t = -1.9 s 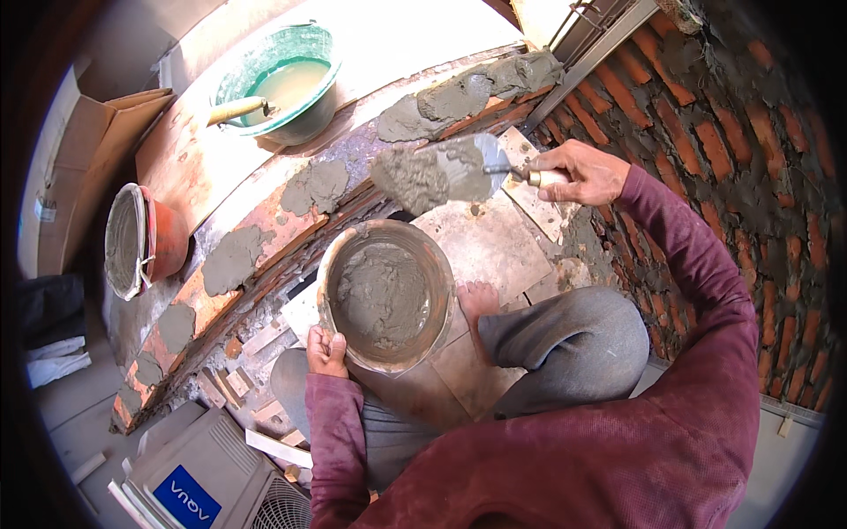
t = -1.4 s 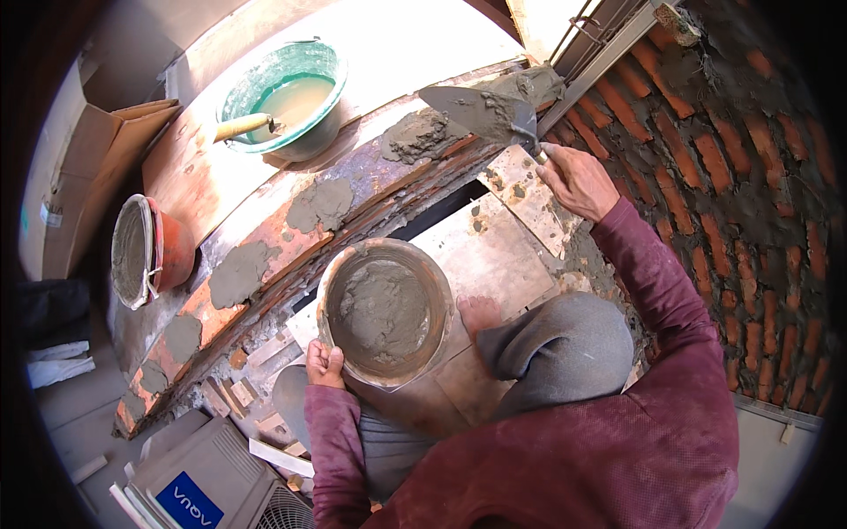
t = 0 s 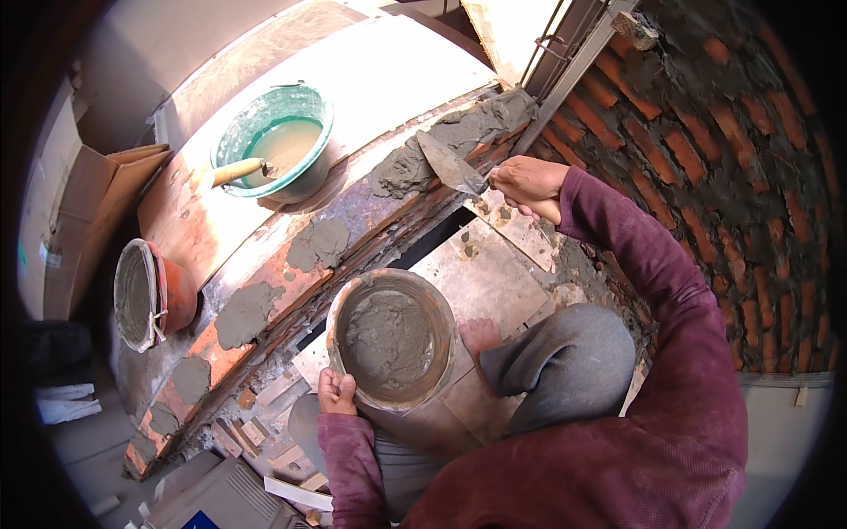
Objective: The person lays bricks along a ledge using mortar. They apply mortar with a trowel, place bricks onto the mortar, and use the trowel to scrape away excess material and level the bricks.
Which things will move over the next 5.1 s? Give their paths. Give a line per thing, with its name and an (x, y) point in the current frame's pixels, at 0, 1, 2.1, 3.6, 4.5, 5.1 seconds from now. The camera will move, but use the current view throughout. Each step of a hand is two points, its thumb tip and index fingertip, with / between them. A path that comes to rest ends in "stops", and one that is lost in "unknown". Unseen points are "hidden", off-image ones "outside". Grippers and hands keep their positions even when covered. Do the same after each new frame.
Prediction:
steel trowel with wooden handle: (463, 176) (486, 94) (502, 155) (398, 295) (390, 339) (367, 279)
mortar-coated round bucket: (392, 340) (392, 340) (367, 349) (388, 355) stops
left hand: (350, 375)/(340, 374) (350, 376)/(341, 375) (316, 394)/(306, 394) outside (342, 521)/(317, 528) outside
right hand: (492, 174)/(504, 194) (510, 111)/(514, 108) (526, 179)/(531, 179) (414, 250)/(413, 248) (429, 341)/(435, 335) (457, 284)/(453, 262)

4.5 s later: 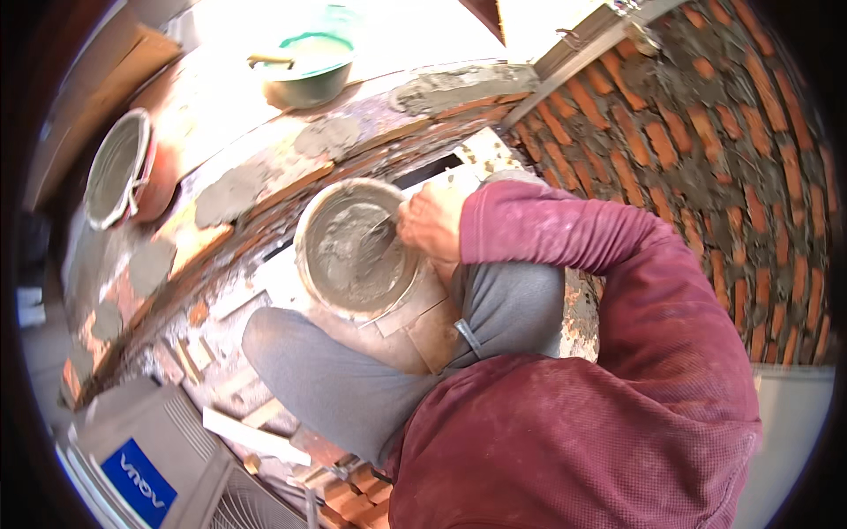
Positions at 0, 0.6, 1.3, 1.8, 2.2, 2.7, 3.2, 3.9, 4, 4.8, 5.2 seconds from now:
steel trowel with wooden handle: (383, 233) (387, 154) (543, 68) (537, 43) (581, 99) (523, 191) (511, 196) (510, 185) (510, 186) (559, 44) (558, 56)
orange clay brick: hidden hidden (459, 141) (483, 82) (503, 57) (513, 65) stops
left hand: (286, 469)/(258, 478) (226, 486)/(217, 473) (374, 160)/(426, 171) (457, 140)/(405, 78) (483, 75)/(458, 39) (498, 79)/(477, 48) (503, 82)/(481, 48) (510, 84)/(489, 49) (509, 84)/(490, 49) (498, 89)/(482, 51) (496, 84)/(482, 48)
right hand: (422, 239)/(428, 235) (466, 179)/(465, 160) (509, 124)/(508, 117) (497, 80)/(497, 79) (558, 132)/(553, 131) (517, 225)/(515, 228) (511, 229)/(507, 231) (515, 223)/(514, 220) (516, 223)/(514, 221) (558, 79)/(564, 73) (556, 82)/(563, 79)

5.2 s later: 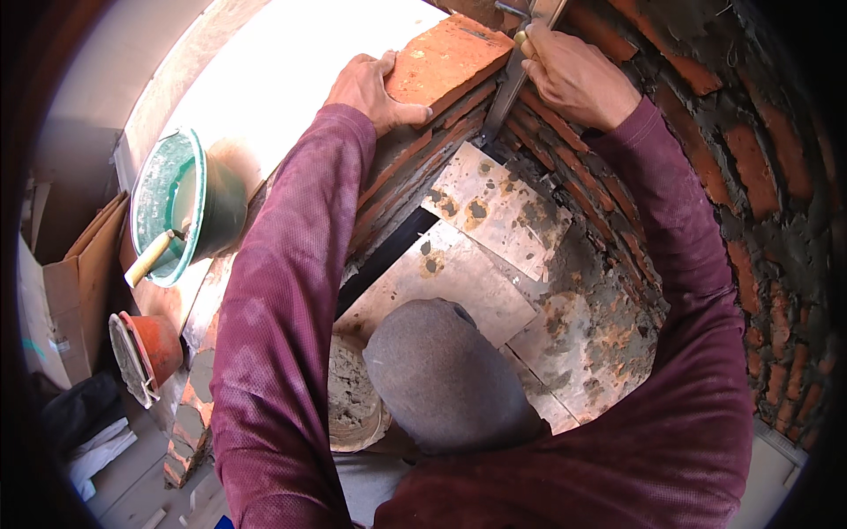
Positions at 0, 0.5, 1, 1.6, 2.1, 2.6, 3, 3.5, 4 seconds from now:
steel trowel with wooden handle: (508, 12) (482, 35) (505, 24) (536, 27) (321, 367) (324, 339) (370, 366) (393, 410) (397, 394)
mortar-coated round bucket: (352, 394) (352, 394) (352, 394) (352, 394) (352, 394) (331, 385) (352, 385) (358, 393) (340, 392)
left hand: (421, 113)/(382, 57) (421, 111)/(385, 56) (420, 109)/(385, 58) (214, 368)/(212, 334) outside (314, 397)/(300, 383) (339, 404)/(328, 390) (359, 419)/(350, 409) (337, 422)/(332, 419)
right hand: (527, 65)/(537, 53) (518, 68)/(532, 57) (521, 67)/(532, 58) (549, 90)/(560, 71) (372, 382)/(354, 367) (349, 351)/(347, 334) (412, 381)/(411, 359) (433, 430)/(436, 421) (469, 405)/(447, 394)

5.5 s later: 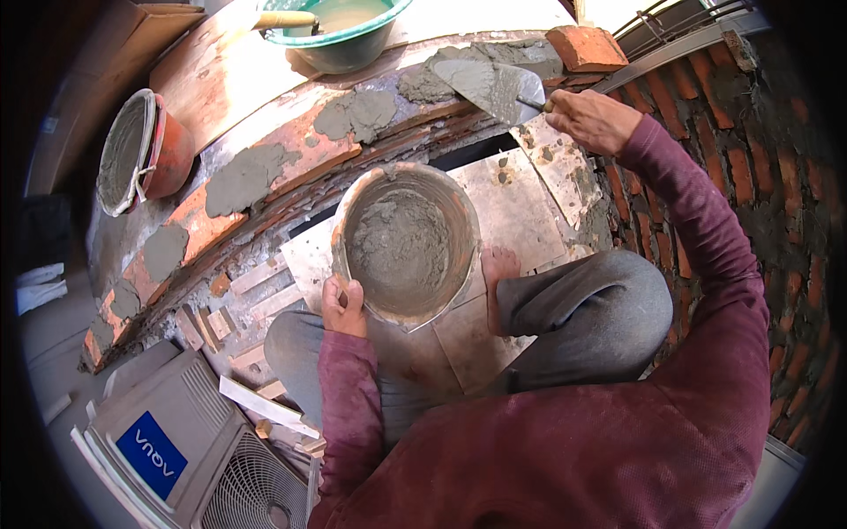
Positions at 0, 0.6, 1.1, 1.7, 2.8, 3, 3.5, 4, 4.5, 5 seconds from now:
steel trowel with wooden handle: (506, 95) (421, 250) (446, 237) (450, 262) (523, 73) (486, 92) (626, 153) (596, 243) (589, 238) (585, 244)
mortar-coated round bucket: (405, 245) (414, 244) (427, 246) (427, 237) (399, 256) (381, 268) (462, 180) stops
mortar-stained plywood piece: (556, 167) (556, 167) (556, 167) (556, 167) (556, 167) (556, 167) (556, 167) (553, 165) (536, 176) (538, 185)
left hand: (354, 281)/(350, 281) (380, 281)/(370, 269) (394, 272)/(385, 261) (394, 274)/(385, 265) (344, 301)/(343, 305) (327, 313)/(323, 315) (352, 267)/(336, 250) (494, 142)/(484, 137) (481, 160)/(475, 162) (496, 185)/(497, 186)
right hand: (546, 120)/(558, 115) (475, 246)/(453, 226) (516, 250)/(487, 228) (511, 272)/(498, 269) (566, 122)/(567, 111) (533, 119)/(540, 117) (640, 216)/(641, 208) (594, 277)/(590, 281) (589, 272)/(587, 275) (588, 280)/(585, 281)

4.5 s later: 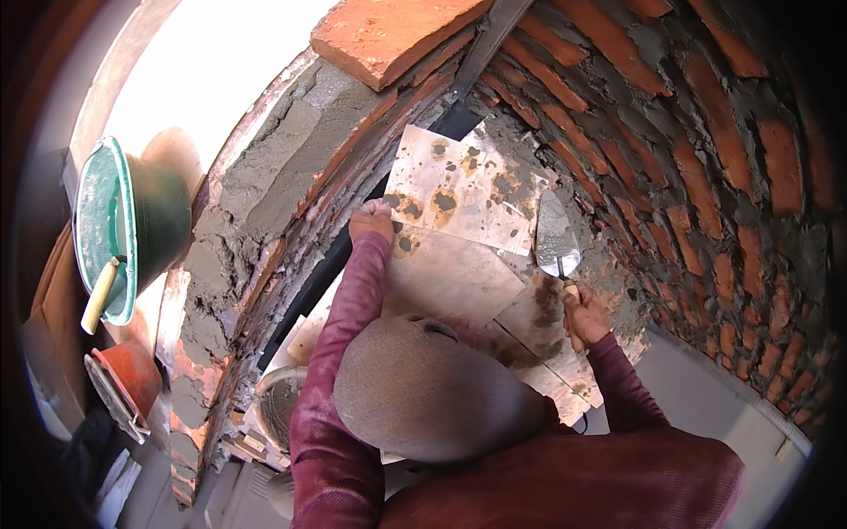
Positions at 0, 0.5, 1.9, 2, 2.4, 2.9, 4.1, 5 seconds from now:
steel trowel with wooden handle: (557, 246) (554, 255) (490, 206) (503, 205) (492, 234) (402, 333) (333, 376) (312, 402)
mortar-stained plywood piece: (463, 189) (463, 216) (395, 212) (394, 211) (399, 201) (380, 257) stops
grey-stained half brick: hidden hidden hidden hidden hidden hidden (373, 464) (261, 406)
left hand: (388, 205)/(385, 206) (410, 242)/(414, 237) (382, 271)/(367, 285) (383, 271)/(366, 281) (382, 268)/(352, 272) (230, 466)/(218, 454) (335, 493)/(328, 490) (292, 503)/(212, 491)
right hand: (565, 295)/(564, 295) (565, 306)/(564, 302) (526, 256)/(529, 244) (534, 258)/(538, 244) (525, 291)/(531, 275) (529, 355)/(502, 328) (362, 349)/(335, 333) (324, 501)/outside

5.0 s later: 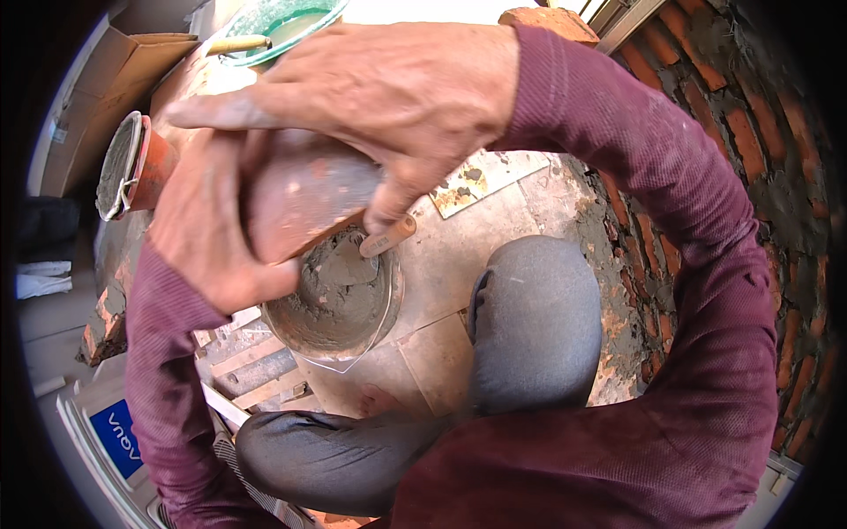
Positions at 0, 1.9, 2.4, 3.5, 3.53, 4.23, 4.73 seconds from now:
steel trowel with wooden handle: (355, 259) (355, 259) (355, 259) (303, 250) (297, 246) (569, 157) (586, 177)
grey-stained half brick: (307, 192) (492, 185) stops
orange clay brick: hidden outside outside hidden hidden (450, 1) (480, 37)
left hand: (279, 257)/(254, 123) (231, 448)/(221, 435) outside (297, 443)/(254, 436) (295, 443)/(251, 434) (347, 75)/outside (442, 68)/(462, 15)
right hand: (364, 217)/(196, 124) (401, 171)/(368, 177) (391, 197)/(349, 205) (398, 236)/(376, 214) (398, 236)/(376, 214) (580, 239)/(578, 222) (601, 250)/(597, 237)

